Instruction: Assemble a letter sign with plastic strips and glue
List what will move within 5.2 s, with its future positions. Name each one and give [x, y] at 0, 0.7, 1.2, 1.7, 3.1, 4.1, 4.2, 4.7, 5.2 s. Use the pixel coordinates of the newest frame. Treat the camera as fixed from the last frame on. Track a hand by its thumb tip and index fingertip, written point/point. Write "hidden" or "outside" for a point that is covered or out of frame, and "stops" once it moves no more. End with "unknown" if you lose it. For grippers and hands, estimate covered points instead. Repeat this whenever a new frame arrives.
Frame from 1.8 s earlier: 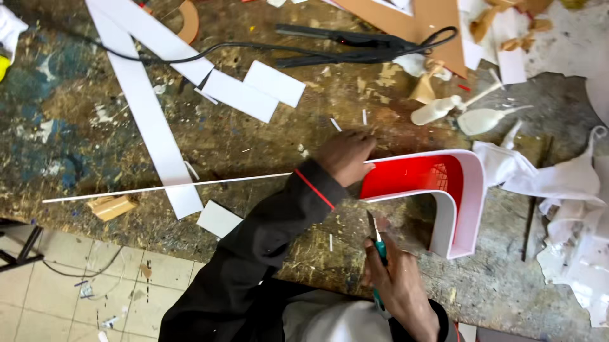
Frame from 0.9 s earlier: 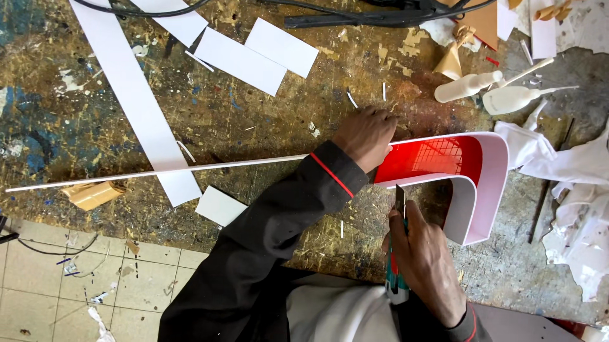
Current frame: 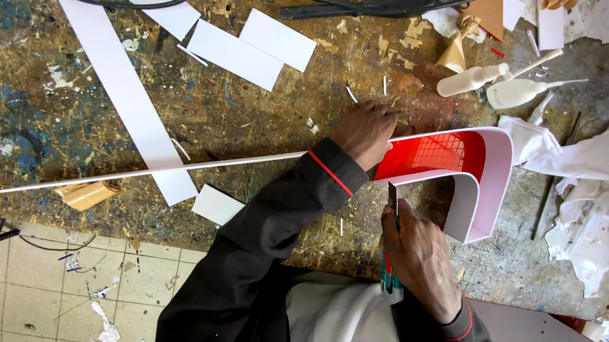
left hand: [389, 143]/[390, 120] [384, 138]/[388, 125] [385, 140]/[390, 125] [384, 131]/[388, 119] [386, 144]/[390, 121] [390, 145]/[391, 119] stops
right hand: [387, 212]/[391, 225] [384, 215]/[391, 221] [385, 216]/[390, 221] [386, 216]/[390, 208] [383, 212]/[391, 215] [380, 210]/[390, 217] [380, 210]/[389, 215] stops

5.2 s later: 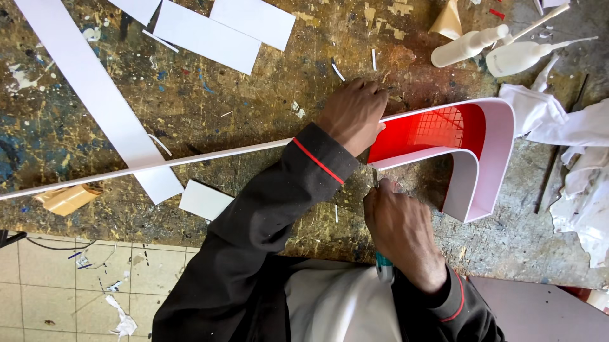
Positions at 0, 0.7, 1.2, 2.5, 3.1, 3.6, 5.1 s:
right hand: [373, 193]/[379, 201] [373, 190]/[378, 200] [367, 194]/[376, 201] [368, 197]/[365, 197] [380, 201]/[385, 201] [380, 198]/[389, 210] [378, 200]/[383, 200]

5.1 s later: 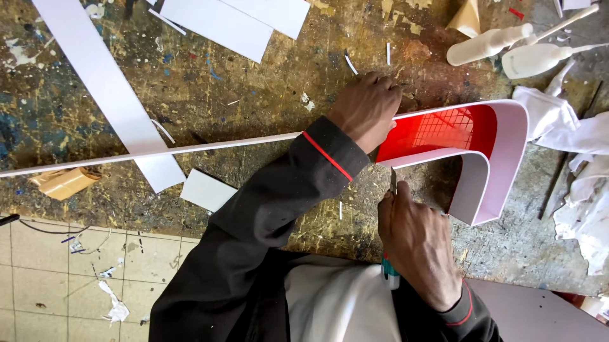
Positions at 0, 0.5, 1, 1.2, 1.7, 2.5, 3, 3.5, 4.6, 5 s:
right hand: [387, 199]/[391, 199] [383, 195]/[392, 202] [391, 199]/[395, 203] [389, 200]/[397, 200] [385, 199]/[396, 205] [383, 198]/[393, 198] [382, 195]/[392, 206] [381, 194]/[392, 196] [377, 188]/[387, 200] [378, 188]/[384, 193]

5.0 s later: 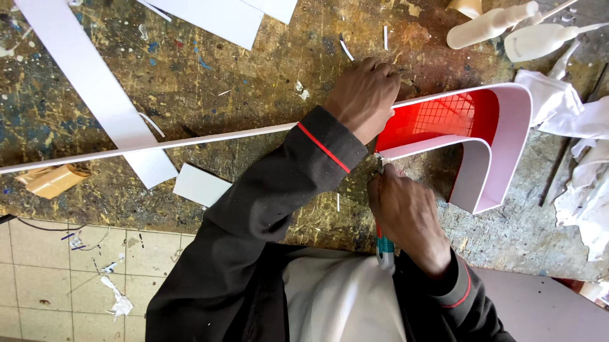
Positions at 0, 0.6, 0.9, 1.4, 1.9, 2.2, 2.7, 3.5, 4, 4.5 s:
teal utility knife: [383, 216] [371, 211] [374, 209] [378, 215] [374, 199] [375, 196] [368, 200] [532, 83] stops
red letter sign with white strip edging: [468, 123] [471, 123] [471, 122] [473, 124] [472, 124] [473, 124] [474, 125] [476, 126] [452, 127] [458, 119]
left hand: [387, 101]/[388, 83] [391, 107]/[387, 94] [387, 110]/[385, 95] [387, 111]/[385, 96] [388, 111]/[388, 93] [390, 111]/[389, 93] [389, 109]/[388, 95] [382, 107]/[381, 97] [388, 110]/[380, 101] [383, 102]/[378, 90]
right hand: [377, 177]/[384, 182] [373, 181]/[377, 180] [375, 177]/[377, 185] [371, 184]/[373, 195] [370, 198]/[382, 197] [371, 193]/[387, 200] [362, 206]/[381, 200] outside outside outside

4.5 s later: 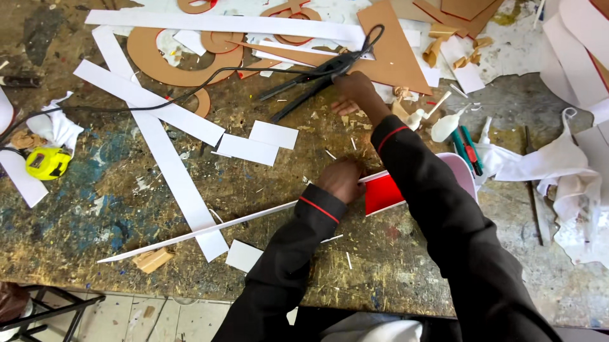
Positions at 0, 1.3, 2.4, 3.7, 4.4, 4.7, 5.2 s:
black corded hair straightener: [319, 78] [396, 107] [362, 154] [350, 144] [356, 140] [357, 136] [361, 131]
left hand: [366, 183]/[361, 177] [356, 190]/[352, 181] [338, 200]/[336, 200] [322, 210]/[326, 210] [356, 192]/[362, 193] [370, 196]/[376, 177] [372, 191]/[371, 185]
right hand: [327, 76]/[338, 86] [376, 93]/[384, 89] [391, 150]/[400, 139] [374, 153]/[386, 139] [369, 146]/[384, 135] stops

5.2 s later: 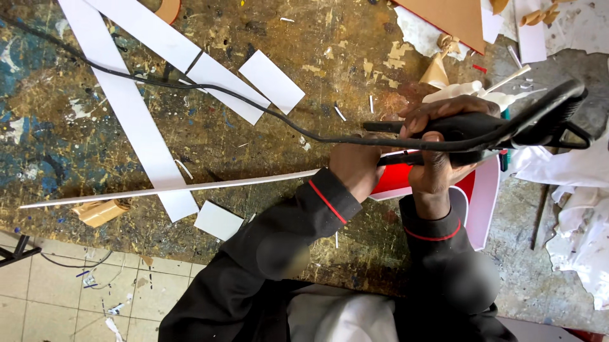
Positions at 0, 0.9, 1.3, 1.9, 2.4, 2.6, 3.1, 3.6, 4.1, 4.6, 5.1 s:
black corded hair straightener: [460, 138] [451, 138] [452, 137] [448, 136] [447, 136] [447, 135] [443, 136] [444, 136] [475, 138] [471, 8] [475, 104]
red letter sign with white strip edging: [436, 179] [430, 180] [430, 179] [429, 179] [429, 178] [429, 177] [428, 178] [428, 177] [444, 179] [446, 176] [449, 173]
left hand: [382, 165]/[382, 156] [382, 165]/[375, 163] [381, 166]/[376, 163] [384, 168]/[373, 165] [379, 166]/[374, 165] [380, 166]/[376, 165] [371, 158]/[373, 165] [372, 157]/[374, 163] [371, 154]/[375, 158] [368, 163]/[370, 155] [328, 174]/[325, 161]
right hand: [431, 137]/[446, 115] [426, 135]/[442, 115] [426, 134]/[444, 113] [423, 129]/[442, 113] [421, 130]/[441, 113] [421, 132]/[440, 112] [421, 133]/[440, 113] [422, 129]/[440, 112] [448, 121]/[477, 113] outside [512, 260]/[513, 224]

